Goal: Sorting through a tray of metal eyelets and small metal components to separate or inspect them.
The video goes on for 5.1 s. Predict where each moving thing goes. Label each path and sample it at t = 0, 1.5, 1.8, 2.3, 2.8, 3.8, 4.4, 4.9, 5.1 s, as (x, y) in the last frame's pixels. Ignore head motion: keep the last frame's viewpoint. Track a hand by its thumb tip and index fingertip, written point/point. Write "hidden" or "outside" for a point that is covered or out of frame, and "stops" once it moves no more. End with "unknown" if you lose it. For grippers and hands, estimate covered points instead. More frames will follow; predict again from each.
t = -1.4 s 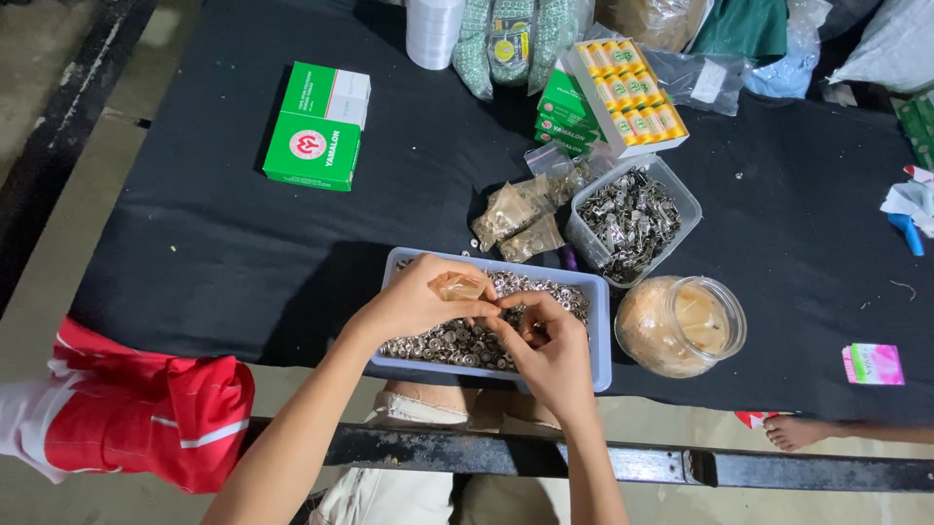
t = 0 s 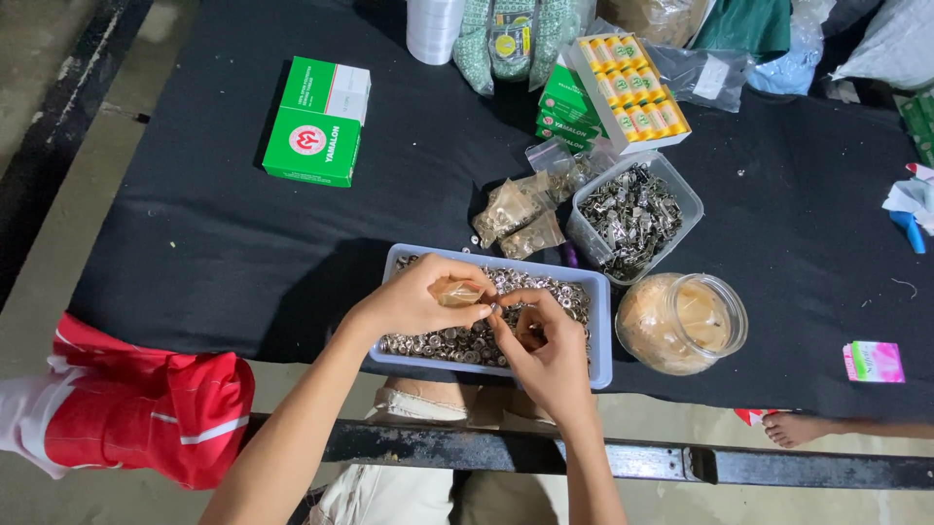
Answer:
left hand: (492, 314)/(499, 304) (493, 302)/(500, 291) (491, 305)/(495, 293) (475, 324)/(483, 312) (473, 321)/(486, 308) (480, 297)/(486, 294) (485, 311)/(492, 296) (498, 334)/(497, 303) (492, 333)/(494, 303)
right hand: (497, 321)/(501, 307) (512, 305)/(510, 303) (507, 303)/(493, 314) (615, 303)/(610, 316) (577, 285)/(574, 299) (499, 308)/(498, 304) (505, 310)/(498, 314) (516, 298)/(508, 294) (478, 307)/(473, 297)

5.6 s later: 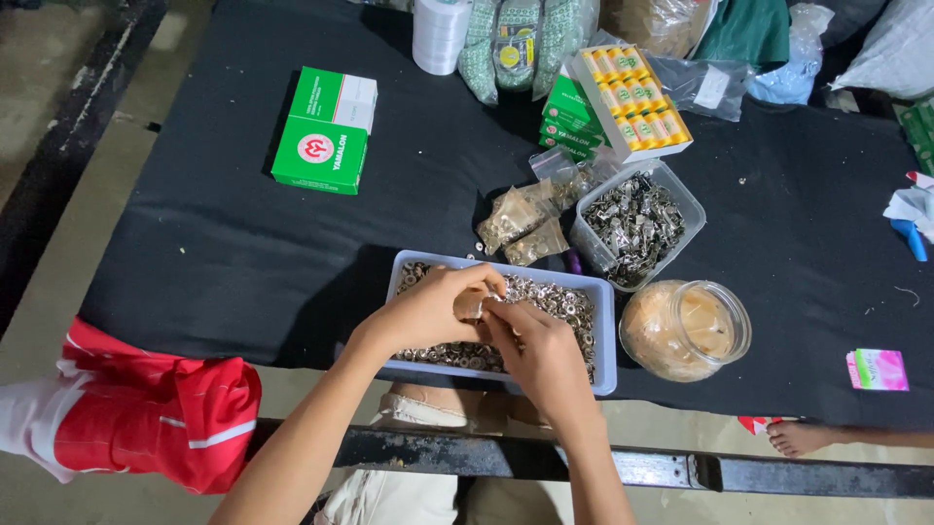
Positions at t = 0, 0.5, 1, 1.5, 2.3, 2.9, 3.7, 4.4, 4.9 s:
small brownish clear plastic bag: (470, 305) (484, 304) (488, 311) (483, 301) (483, 294) (475, 286) (476, 281) (478, 300) (478, 313)
left hand: (495, 336)/(502, 301) (507, 323)/(515, 302) (495, 342)/(505, 293) (479, 327)/(497, 285) (501, 312)/(494, 278) (500, 305)/(493, 278) (494, 299)/(500, 268) (484, 317)/(507, 287) (472, 327)/(504, 306)
right hand: (488, 313)/(477, 307) (521, 315)/(506, 313) (558, 329)/(523, 282) (524, 307)/(509, 265) (534, 300)/(533, 278) (540, 314)/(532, 295) (529, 318)/(522, 297) (525, 318)/(522, 300) (516, 324)/(515, 309)

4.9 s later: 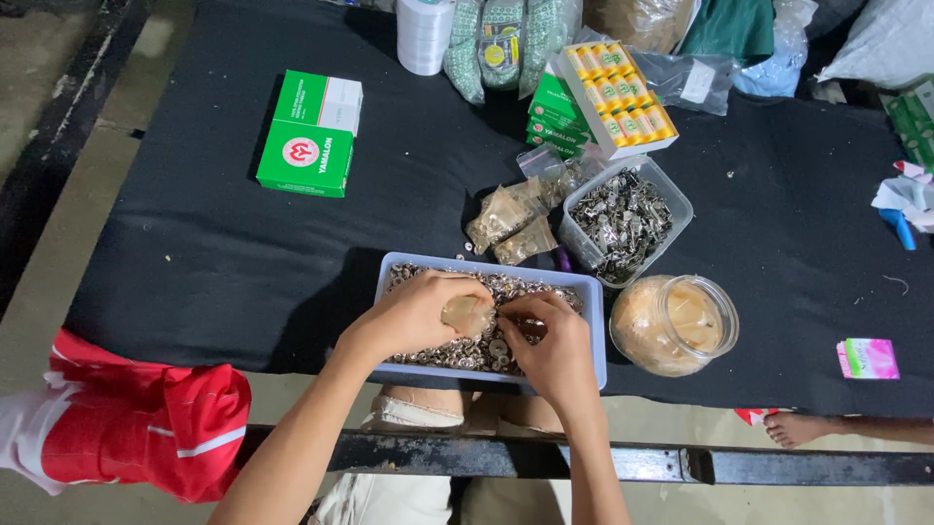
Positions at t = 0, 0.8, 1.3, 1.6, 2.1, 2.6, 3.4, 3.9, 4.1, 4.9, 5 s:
small brownish clear plastic bag: (466, 314) (465, 304) (465, 313) (459, 285) (464, 293) (461, 299) (462, 309) (461, 303) (464, 310) (459, 280) (449, 261)
left hand: (460, 328)/(491, 306) (484, 324)/(493, 299) (482, 335)/(487, 315) (485, 298)/(473, 286) (487, 309)/(487, 298) (481, 315)/(487, 295) (484, 324)/(494, 313) (489, 326)/(498, 293) (470, 330)/(494, 298) (472, 296)/(487, 278) (470, 271)/(474, 260)
right hand: (505, 323)/(503, 308) (504, 320)/(501, 307) (490, 327)/(484, 316) (532, 314)/(520, 295) (505, 317)/(501, 296) (502, 324)/(499, 311) (498, 329)/(492, 312) (516, 313)/(514, 308) (496, 319)/(490, 311) (525, 307)/(521, 296) (478, 351)/(477, 330)

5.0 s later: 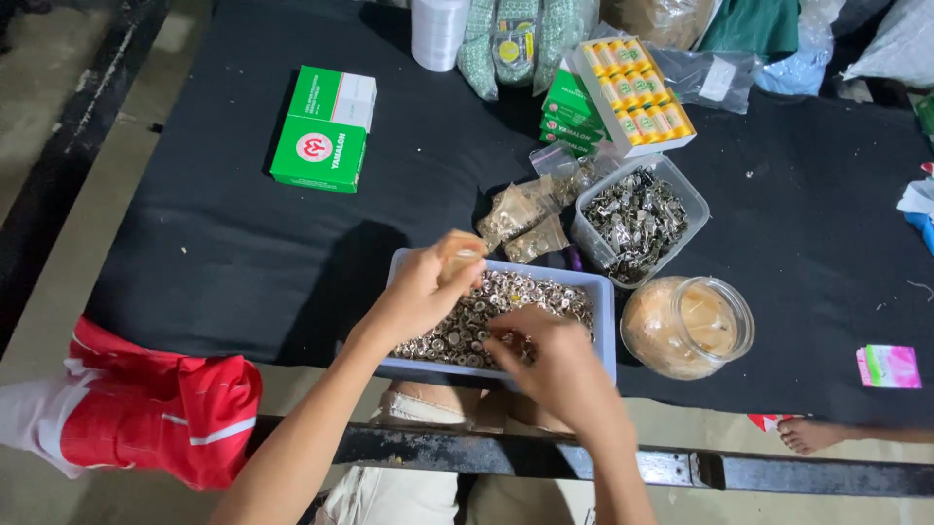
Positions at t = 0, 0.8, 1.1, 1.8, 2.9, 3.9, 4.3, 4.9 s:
small brownish clear plastic bag: (460, 257) (496, 258) (499, 265) (497, 284) (493, 292) (490, 289) (488, 286) (485, 279)
left hand: (480, 266)/(485, 255) (512, 257)/(525, 252) (509, 272)/(520, 262) (511, 311)/(519, 272) (502, 307)/(514, 265) (490, 300)/(511, 274) (497, 297)/(518, 268) (500, 296)/(517, 257)
right hand: (488, 348)/(486, 326) (530, 280)/(525, 263) (540, 272)/(536, 254) (532, 281)/(521, 275) (524, 303)/(519, 284) (530, 292)/(520, 281) stops

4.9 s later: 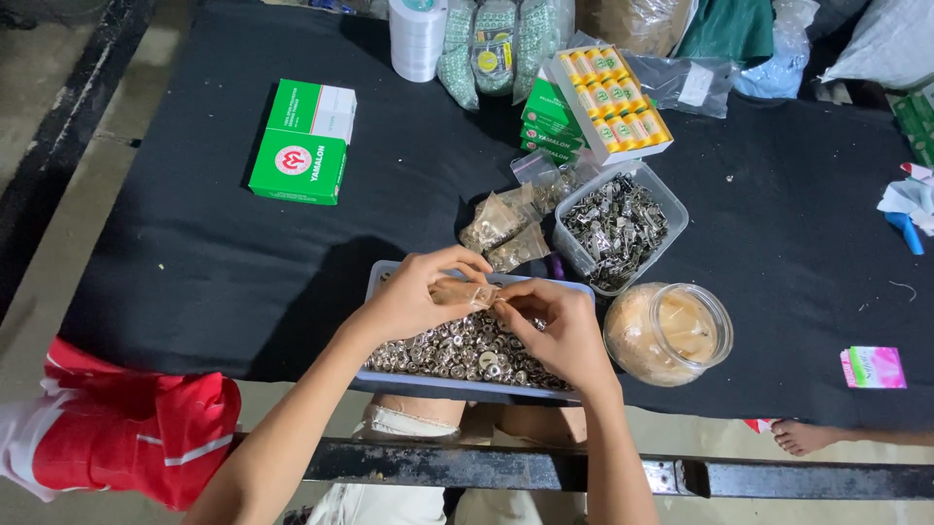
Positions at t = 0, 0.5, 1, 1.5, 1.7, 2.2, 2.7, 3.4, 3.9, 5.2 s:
left hand: (476, 309)/(493, 271) (474, 302)/(490, 267) (486, 308)/(498, 273) (489, 328)/(492, 305) (493, 327)/(494, 302) (487, 326)/(489, 298) (483, 310)/(477, 292) (483, 318)/(493, 286) (484, 322)/(492, 286) (475, 287)/(472, 265)
right hand: (502, 308)/(497, 293) (500, 315)/(495, 301) (497, 317)/(496, 303) (487, 316)/(483, 309) (489, 312)/(482, 312) (491, 311)/(486, 310) (503, 350)/(498, 337) (527, 300)/(530, 288) (521, 301)/(525, 286) (527, 306)/(512, 294)

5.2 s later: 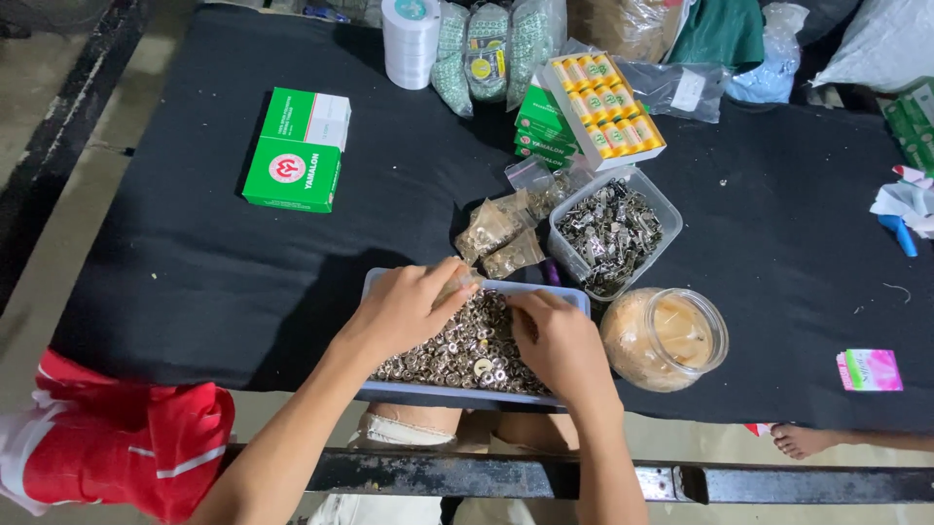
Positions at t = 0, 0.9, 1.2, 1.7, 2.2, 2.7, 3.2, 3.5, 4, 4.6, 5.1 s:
small brownish clear plastic bag: (458, 284) (464, 303) (462, 309) (457, 301) stops
left hand: (469, 294)/(466, 272) (480, 295)/(480, 289) (484, 361)/(488, 307) (473, 328)/(477, 305) (484, 325)/(482, 295) (480, 325)/(484, 295) (477, 325)/(483, 297) (474, 321)/(481, 299) stops
right hand: (521, 313)/(506, 300) (476, 383)/(476, 319) (483, 370)/(481, 321) (506, 325)/(492, 303) (505, 324)/(495, 310) (503, 319)/(491, 303) (505, 317)/(492, 303) (500, 323)/(492, 310) stops

